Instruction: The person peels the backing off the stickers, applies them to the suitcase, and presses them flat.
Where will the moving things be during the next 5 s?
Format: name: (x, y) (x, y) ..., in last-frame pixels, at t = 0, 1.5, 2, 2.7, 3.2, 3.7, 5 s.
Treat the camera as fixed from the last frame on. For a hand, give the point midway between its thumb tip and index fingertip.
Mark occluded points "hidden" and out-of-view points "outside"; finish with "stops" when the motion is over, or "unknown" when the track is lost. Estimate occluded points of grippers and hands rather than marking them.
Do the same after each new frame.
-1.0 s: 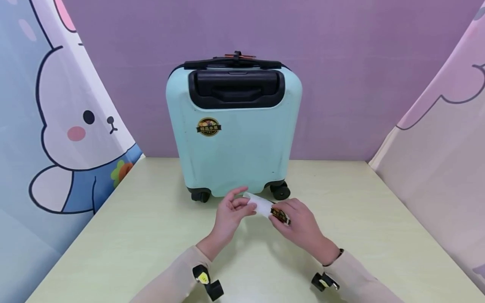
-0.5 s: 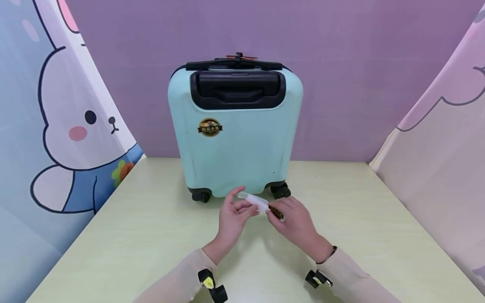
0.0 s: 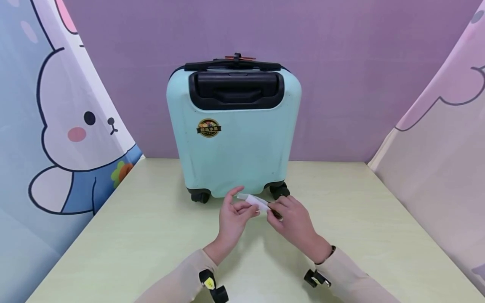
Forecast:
white sticker backing sheet: (262, 206) (264, 205) (263, 205) (278, 219) stops
round black and gold sticker: (275, 212) (277, 211) (277, 209) (280, 211) (279, 213) (281, 212) (289, 209)
right hand: (267, 210) (270, 213) (272, 213) (278, 213) (280, 212) (283, 210) (296, 206)

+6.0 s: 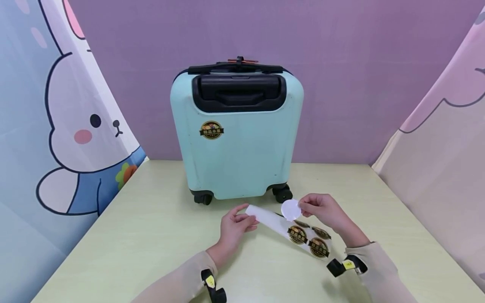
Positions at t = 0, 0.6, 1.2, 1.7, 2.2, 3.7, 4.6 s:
round black and gold sticker: (291, 210) (290, 210) (290, 208) (289, 204) (287, 200) (270, 202) (271, 204)
left hand: (250, 211) (251, 216) (247, 216) (240, 212) (242, 201) (262, 203) (261, 207)
right hand: (298, 206) (297, 206) (297, 206) (297, 202) (295, 199) (276, 209) (275, 215)

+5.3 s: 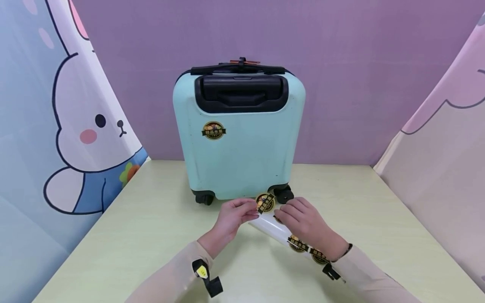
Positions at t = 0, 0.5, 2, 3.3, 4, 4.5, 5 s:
round black and gold sticker: (264, 203) (265, 206) (262, 209) (252, 190) (246, 177) (244, 167) (244, 156)
left hand: (255, 204) (255, 205) (253, 203) (240, 188) (232, 178) (231, 169) (231, 160)
right hand: (276, 214) (275, 207) (271, 210) (261, 191) (255, 178) (253, 168) (253, 157)

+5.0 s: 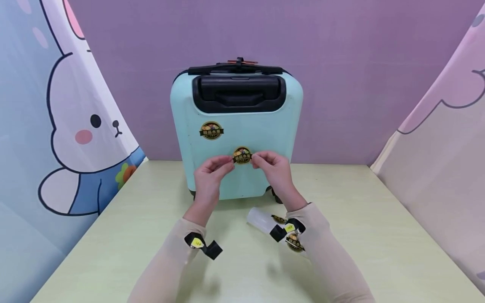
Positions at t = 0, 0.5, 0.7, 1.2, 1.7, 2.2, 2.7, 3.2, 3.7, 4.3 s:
round black and gold sticker: (242, 156) (243, 144) (244, 140) (244, 133) stops
left hand: (229, 161) (232, 150) (232, 146) (231, 139) (229, 138) (229, 138) (229, 138) (228, 139) (229, 139) (223, 144)
right hand: (251, 157) (252, 146) (253, 142) (255, 136) (255, 135) (255, 137) (255, 139) (257, 140) (258, 140) (255, 136)

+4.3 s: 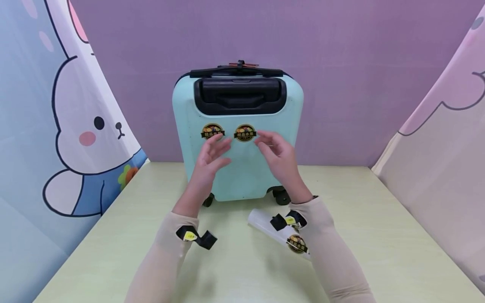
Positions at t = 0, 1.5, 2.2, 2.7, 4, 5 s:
left hand: (224, 146) (220, 147) (219, 149) (219, 153) (246, 195) (264, 228)
right hand: (256, 138) (241, 135) (260, 124) (272, 125) (281, 170) (286, 195)

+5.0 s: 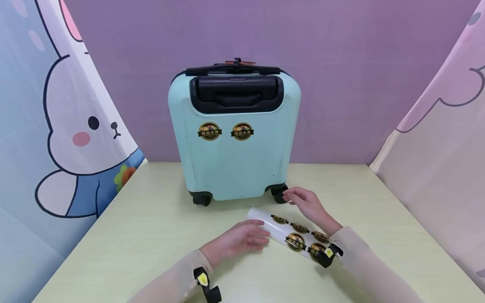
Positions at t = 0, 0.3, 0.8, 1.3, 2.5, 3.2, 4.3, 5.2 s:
white sticker backing sheet: (289, 234) (289, 234) (290, 230) (294, 229) (285, 221) (271, 199) (264, 196) (260, 195)
left hand: (262, 228) (262, 225) (269, 220) (274, 217) (273, 208) (265, 196) (263, 198) (264, 201)
right hand: (284, 194) (288, 202) (289, 212) (291, 212) (291, 204) (280, 208) (273, 210) (275, 210)

